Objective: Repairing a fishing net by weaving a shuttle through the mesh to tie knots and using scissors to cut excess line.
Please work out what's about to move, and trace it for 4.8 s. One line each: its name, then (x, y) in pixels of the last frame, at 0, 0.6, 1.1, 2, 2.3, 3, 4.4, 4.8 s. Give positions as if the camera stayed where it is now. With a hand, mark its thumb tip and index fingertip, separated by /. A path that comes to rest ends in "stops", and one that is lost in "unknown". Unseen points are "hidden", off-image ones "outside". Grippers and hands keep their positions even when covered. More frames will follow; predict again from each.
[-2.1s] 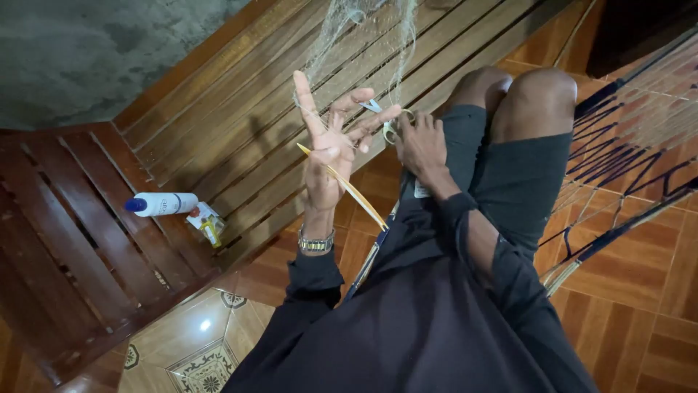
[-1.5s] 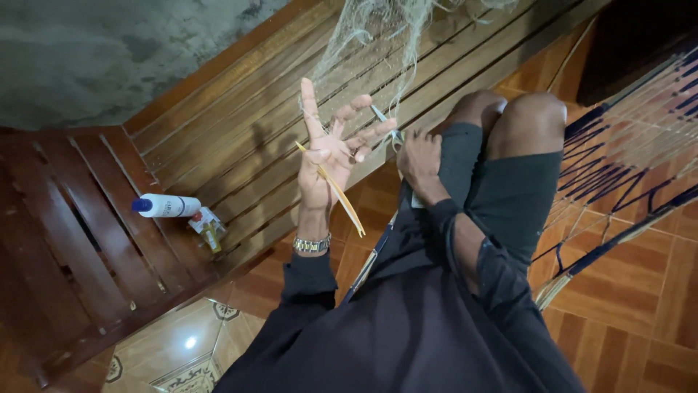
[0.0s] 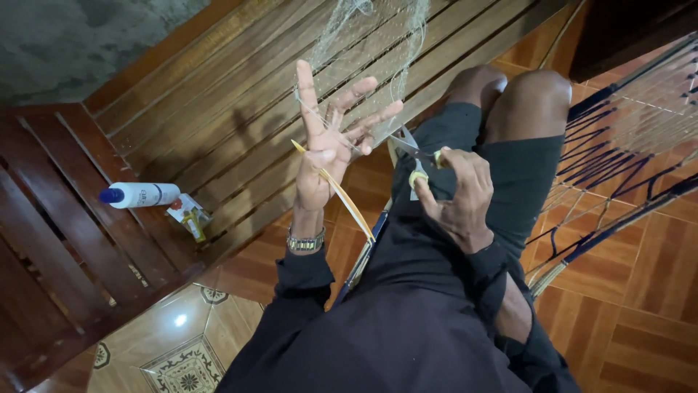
scissors with pale yellow handles: (416, 155) (414, 148) (414, 155) (375, 113) (389, 118) stops
yellow netting shuttle: (336, 189) (339, 190) (335, 187) (292, 165) (314, 161) (370, 155) (462, 129) (464, 129)
translucent white fishing net: (369, 49) (371, 50) (366, 50) (333, 22) (332, 23) (330, 16) (394, 7) (398, 7)
left hand: (341, 150)/(303, 68) (342, 157)/(307, 69) (335, 155)/(301, 68) (280, 125)/(254, 53) (313, 122)/(254, 52) (249, 115)/(249, 53) (316, 96)/(265, 70) (316, 93)/(266, 69)
right hand: (421, 174)/(445, 152) (418, 166)/(440, 147) (418, 167)/(438, 155) (378, 124)/(381, 112) (359, 135)/(327, 177) (379, 169)/(370, 164) (434, 105)/(428, 99) (441, 105)/(437, 100)

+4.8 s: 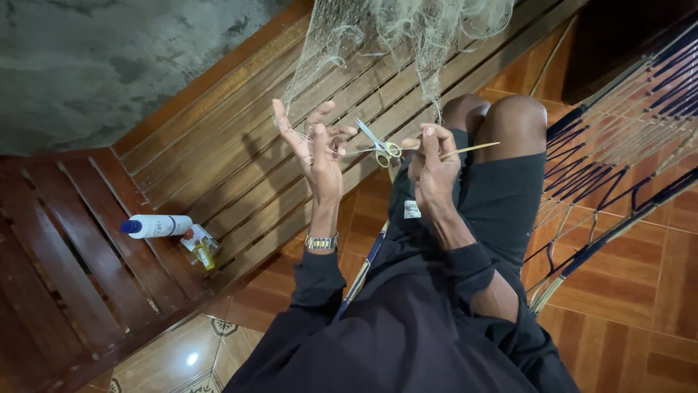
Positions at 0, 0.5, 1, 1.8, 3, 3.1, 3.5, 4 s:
yellow netting shuttle: (456, 152) (456, 154) (458, 158) (458, 158) (449, 157) (449, 156) (392, 153) (370, 159)
translucent white fishing net: (387, 49) (386, 49) (406, 43) (401, 48) (401, 41) (401, 40) (382, 19) (378, 11)
left hand: (317, 125)/(272, 107) (314, 125)/(273, 107) (321, 120)/(332, 112) (357, 115)/(337, 138) (383, 135)/(340, 135) (384, 133)/(340, 131) (359, 132)/(317, 141) (358, 132)/(316, 147)
right hand: (433, 131)/(429, 126) (433, 132)/(429, 128) (429, 136)/(425, 131) (428, 136)/(424, 132) (414, 136)/(409, 135) (411, 139)/(407, 136) (386, 164)/(396, 151) (382, 167)/(386, 157)

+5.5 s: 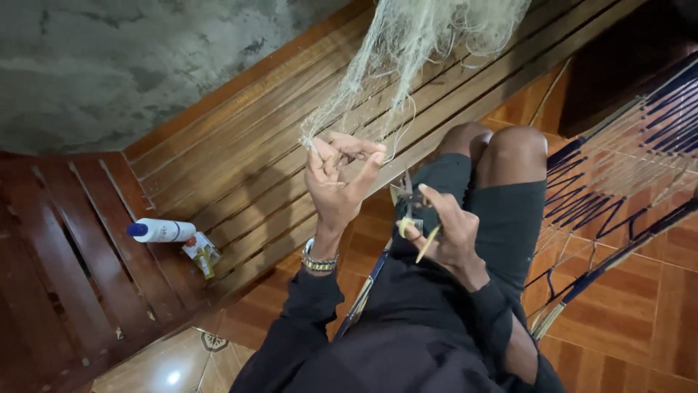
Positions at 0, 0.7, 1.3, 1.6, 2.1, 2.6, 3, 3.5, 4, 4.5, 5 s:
scissors with pale yellow handles: (409, 201) (411, 180) (411, 171) (389, 162) stops
yellow netting shuttle: (429, 241) (425, 233) (413, 187) (386, 169) (428, 162) (453, 150) (509, 176) (536, 173) (533, 165) (457, 152) (504, 160)
translucent white fishing net: (409, 46) (415, 44) (387, 50) (390, 49) (378, 56) (383, 65) (421, 74) (438, 88) (444, 90) (442, 64) (436, 54)
left hand: (385, 153)/(343, 170) (395, 157)/(357, 172) (333, 124)/(316, 139) (304, 129)/(307, 139) (292, 136)/(308, 126) (320, 142)/(312, 112) (280, 131)/(284, 113) (318, 120)/(332, 144) (345, 129)/(389, 147) (370, 145)/(384, 142) (322, 128)/(331, 120)
right hand: (403, 222)/(422, 187) (408, 196)/(424, 166) (406, 189)/(416, 168) (385, 176)/(396, 170) (402, 159)/(398, 165) (416, 153)/(406, 152) (488, 159)/(482, 159) (509, 155)/(503, 152) (516, 147)/(507, 145) (463, 155)/(403, 157) (468, 143)/(464, 143)

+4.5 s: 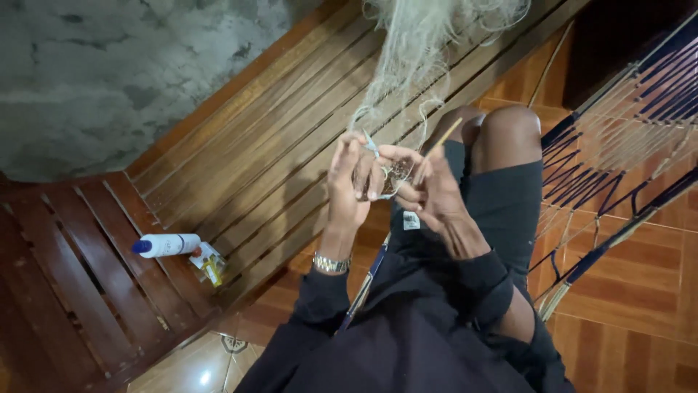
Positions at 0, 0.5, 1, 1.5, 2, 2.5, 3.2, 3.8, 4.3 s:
yellow netting shuttle: (440, 143) (488, 147) (495, 146) (501, 149) (499, 157) (482, 170) (537, 180) (542, 168) (548, 166)
translucent white fishing net: (414, 55) (408, 44) (403, 54) (413, 61) (423, 58) (435, 53) (422, 45) (407, 50) (430, 54)
left hand: (349, 144)/(363, 140) (301, 130)/(310, 122) (305, 128)/(310, 119) (308, 126)/(309, 118) (311, 121)/(314, 115) (309, 113)/(338, 108) (256, 85)/(254, 51) (236, 120)/(243, 119) (244, 105)/(253, 97)
right hand: (445, 145)/(387, 152) (450, 132)/(446, 133) (465, 125)/(464, 128) (470, 127)/(467, 132) (467, 136)/(463, 138) (449, 150)/(456, 151) (493, 154)/(485, 150) (503, 142)/(497, 139) (503, 140)/(488, 135)

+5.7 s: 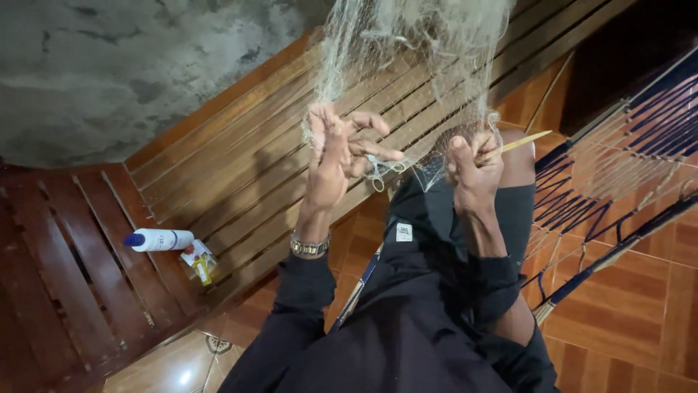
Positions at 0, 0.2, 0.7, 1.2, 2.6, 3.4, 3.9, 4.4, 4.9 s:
yellow netting shuttle: (510, 146) (506, 145) (508, 145) (502, 147) (387, 112) (399, 117) (408, 118) (416, 112) (403, 110)
translucent white fishing net: (412, 55) (416, 58) (426, 72) (412, 72) (368, 69) (393, 73) (404, 73) (421, 58) outside
left hand: (335, 125)/(335, 128) (330, 124)/(362, 136) (349, 144)/(351, 146) (323, 140)/(326, 147) (319, 119)/(313, 127) (336, 130)/(328, 135) (342, 125)/(386, 131) (367, 123)/(369, 127) (389, 115)/(390, 112)
right hand: (457, 131)/(470, 156) (455, 133)/(467, 152) (462, 136)/(468, 151) (460, 142)/(482, 125) (410, 142)/(406, 115) (419, 140)/(415, 122) (431, 135)/(419, 121) (445, 127)/(432, 111) (427, 115)/(411, 99)

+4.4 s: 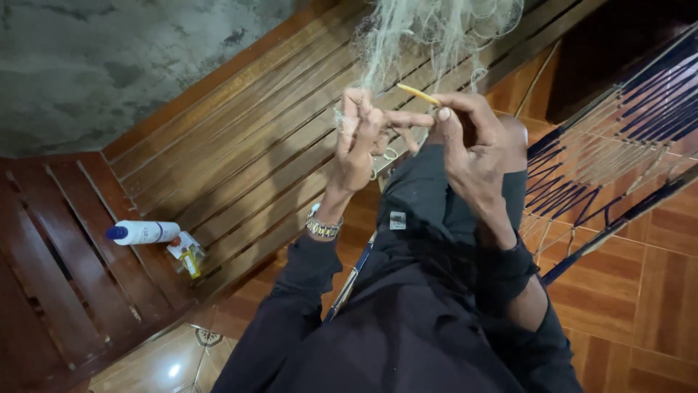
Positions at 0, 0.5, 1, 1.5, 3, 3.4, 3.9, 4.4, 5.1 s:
yellow netting shuttle: (421, 96) (409, 93) (418, 94) (457, 99) (402, 28) (409, 45) (405, 46) (385, 72) (357, 121)
translucent white fishing net: (428, 38) outside outside (470, 14) (433, 18) (433, 6) (433, 11) (454, 9) (457, 8)
left hand: (370, 107)/(371, 112) (392, 99)/(392, 96) (384, 91)/(372, 76) (447, 107)/(445, 96) (378, 46)/(388, 51) (384, 56)/(394, 67) (380, 57)/(395, 68) (372, 89)/(370, 45) (382, 116)/(396, 99)
right hand: (450, 111)/(437, 95) (433, 99)/(418, 82) (456, 87)/(448, 89) (467, 87)/(484, 26) (502, 141)/(490, 131) (410, 98)/(402, 91) (486, 124)/(481, 114) (448, 153)/(450, 148) (420, 126)/(418, 122)

